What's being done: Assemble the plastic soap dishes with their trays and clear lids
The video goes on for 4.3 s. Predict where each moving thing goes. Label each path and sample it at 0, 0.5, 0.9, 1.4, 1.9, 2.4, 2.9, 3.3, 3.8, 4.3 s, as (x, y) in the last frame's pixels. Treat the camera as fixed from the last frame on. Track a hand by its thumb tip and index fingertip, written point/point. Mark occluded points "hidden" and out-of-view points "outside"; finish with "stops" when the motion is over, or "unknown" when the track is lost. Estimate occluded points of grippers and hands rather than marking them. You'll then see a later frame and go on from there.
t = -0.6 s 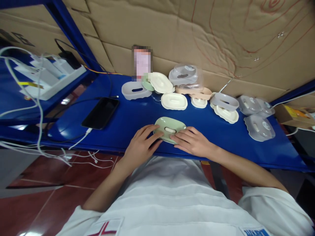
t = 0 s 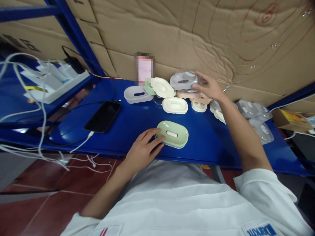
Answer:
green soap dish: (172, 134) (169, 134) (168, 133) (171, 133) (250, 99) (253, 103) (255, 106) stops
clear lid with sticker: (187, 79) (173, 129) (169, 130) (171, 130) (253, 95) (255, 101) (257, 103) stops
gray soap dish: (216, 105) (216, 105) (216, 105) (216, 105) (216, 105) (216, 105) (215, 106) (175, 131) (170, 126) (176, 126)
cream oval tray: (219, 115) (219, 115) (219, 115) (219, 115) (219, 115) (219, 115) (225, 115) (229, 116) (188, 123) (178, 135)
left hand: (161, 144)/(166, 139) (162, 144)/(162, 129) (162, 144)/(160, 127) (161, 143)/(158, 127) (161, 143)/(162, 129) (161, 144)/(163, 135) (162, 144)/(164, 135) (164, 148)/(166, 139) (158, 141)/(160, 133) (164, 139)/(166, 131)
right hand: (192, 85)/(195, 71) (184, 141)/(182, 121) (180, 143)/(174, 127) (179, 146)/(173, 129) (245, 110)/(262, 98) (248, 106)/(263, 99) (210, 117)/(209, 112) (203, 123)/(202, 115) (190, 137)/(186, 128) (187, 134)/(179, 125)

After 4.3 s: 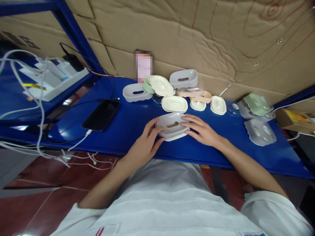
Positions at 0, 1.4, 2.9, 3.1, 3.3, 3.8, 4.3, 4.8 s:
gray soap dish: (172, 125) (174, 132) (184, 120) (237, 92) (234, 102) (233, 106) (236, 107) (236, 107)
clear lid with sticker: (233, 109) (231, 109) (187, 117) (241, 89) (236, 99) (234, 103) (237, 104) (237, 104)
cream oval tray: (218, 105) (218, 105) (218, 105) (218, 105) (218, 105) (218, 105) (218, 107) (189, 124)
left hand: (162, 138)/(164, 129) (166, 143)/(165, 138) (165, 142)/(164, 119) (165, 142)/(166, 122) (166, 142)/(169, 126) (166, 144)/(170, 129) (171, 119)/(177, 110) (173, 118)/(179, 110)
right hand: (186, 133)/(179, 124) (227, 114)/(235, 110) (195, 134)/(197, 116) (233, 103)/(247, 90) (232, 104)/(242, 98) (228, 108)/(237, 101) (208, 112)/(208, 107) (189, 138)/(185, 135)

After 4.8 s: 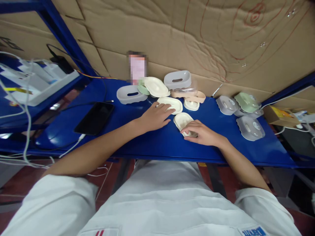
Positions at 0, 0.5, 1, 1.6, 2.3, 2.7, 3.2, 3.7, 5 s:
cream oval tray: (185, 124) (184, 127) (181, 127) (180, 133) hidden hidden hidden hidden hidden
gray soap dish: (177, 80) (177, 80) (191, 89) (181, 125) (180, 126) (181, 129) (181, 127) (180, 127) (231, 101)
clear lid with sticker: hidden hidden hidden (190, 109) (190, 106) (186, 117) (181, 124) (180, 124) (233, 98)
cream oval tray: (170, 106) (163, 105) (163, 105) (163, 105) (163, 105) (163, 105) (163, 105) (163, 105) (170, 113)
left hand: (169, 119)/(175, 111) (174, 131)/(176, 127) (175, 132)/(185, 116) (172, 132)/(173, 126) (172, 120)/(179, 117) (175, 123)/(183, 119) (175, 132)/(179, 125) (175, 133)/(182, 124) (169, 123)/(172, 120)
right hand: (185, 138)/(182, 134) (193, 97)/(190, 90) (195, 106)/(194, 100) (186, 137)/(181, 131) (202, 115)/(200, 114) (204, 114)/(199, 117) (187, 136)/(183, 118) (184, 138)/(180, 122) (195, 115)/(191, 109)

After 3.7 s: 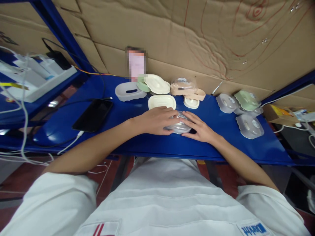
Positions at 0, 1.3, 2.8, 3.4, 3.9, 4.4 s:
gray soap dish: (179, 125) (231, 98) stops
clear lid with sticker: (179, 121) (232, 96) stops
cream oval tray: (191, 103) (192, 104) (184, 125) hidden hidden hidden
peach soap dish: (195, 94) (195, 94) (184, 115) (184, 118) stops
clear lid with sticker: (184, 84) (184, 84) (184, 84) (173, 95) (175, 98) (181, 114)
cream oval tray: (162, 102) (170, 111) (150, 108) stops
peach soap dish: (182, 88) (182, 88) (182, 88) (182, 88) (179, 98) (182, 100)
clear lid with sticker: (184, 83) (184, 83) (184, 83) (172, 93) (174, 96) (175, 107)
left hand: (174, 130)/(182, 122) (169, 121)/(172, 118) (172, 122)/(177, 116) (174, 113)/(178, 101) (174, 109)/(173, 97) (173, 106)/(178, 101)
right hand: (183, 136)/(179, 119) (194, 113)/(191, 107) (193, 124)/(187, 118) (187, 131)/(179, 124) (186, 131)/(179, 124) (190, 125)/(190, 110)

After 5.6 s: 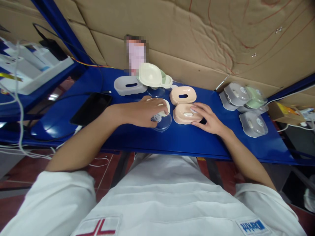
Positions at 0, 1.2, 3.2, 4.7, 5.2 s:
peach soap dish: (188, 114) (216, 99) stops
clear lid with sticker: (189, 111) (217, 97) stops
peach soap dish: (183, 96) (183, 96) (174, 110) (177, 111) (179, 113)
clear lid with sticker: hidden (139, 116) (149, 122) (178, 108) (179, 110)
right hand: (193, 124)/(190, 107) (198, 110)/(196, 95) (185, 123)/(178, 115) (186, 122)/(187, 103) (184, 126)/(184, 107)

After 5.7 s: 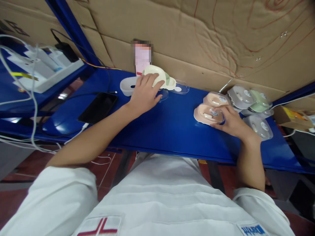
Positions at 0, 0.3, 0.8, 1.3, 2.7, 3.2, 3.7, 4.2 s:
peach soap dish: (209, 115) (215, 110) stops
clear lid with sticker: (210, 113) (217, 107) stops
cream oval tray: (155, 75) (164, 83) (179, 114) (179, 121) (179, 121) (179, 121) hidden hidden
green soap dish: (167, 79) (167, 79) (167, 79) (169, 83) (179, 111) (179, 110) (178, 113) (179, 116)
cream oval tray: (171, 84) (171, 84) (171, 84) hidden (164, 85) stops
left hand: (162, 95)/(166, 83) (157, 89)/(163, 87) (173, 118)/(177, 112) (162, 91)/(162, 87) (165, 97)/(170, 94) (172, 117)/(172, 114) (174, 116)/(176, 110) (170, 104)/(173, 101)
right hand: (212, 124)/(213, 111) (217, 118)/(218, 107) (187, 131)/(179, 121) (192, 121)/(192, 105) (192, 120)/(186, 113) (192, 119)/(186, 112) (189, 121)/(185, 115) (196, 106)/(188, 99)

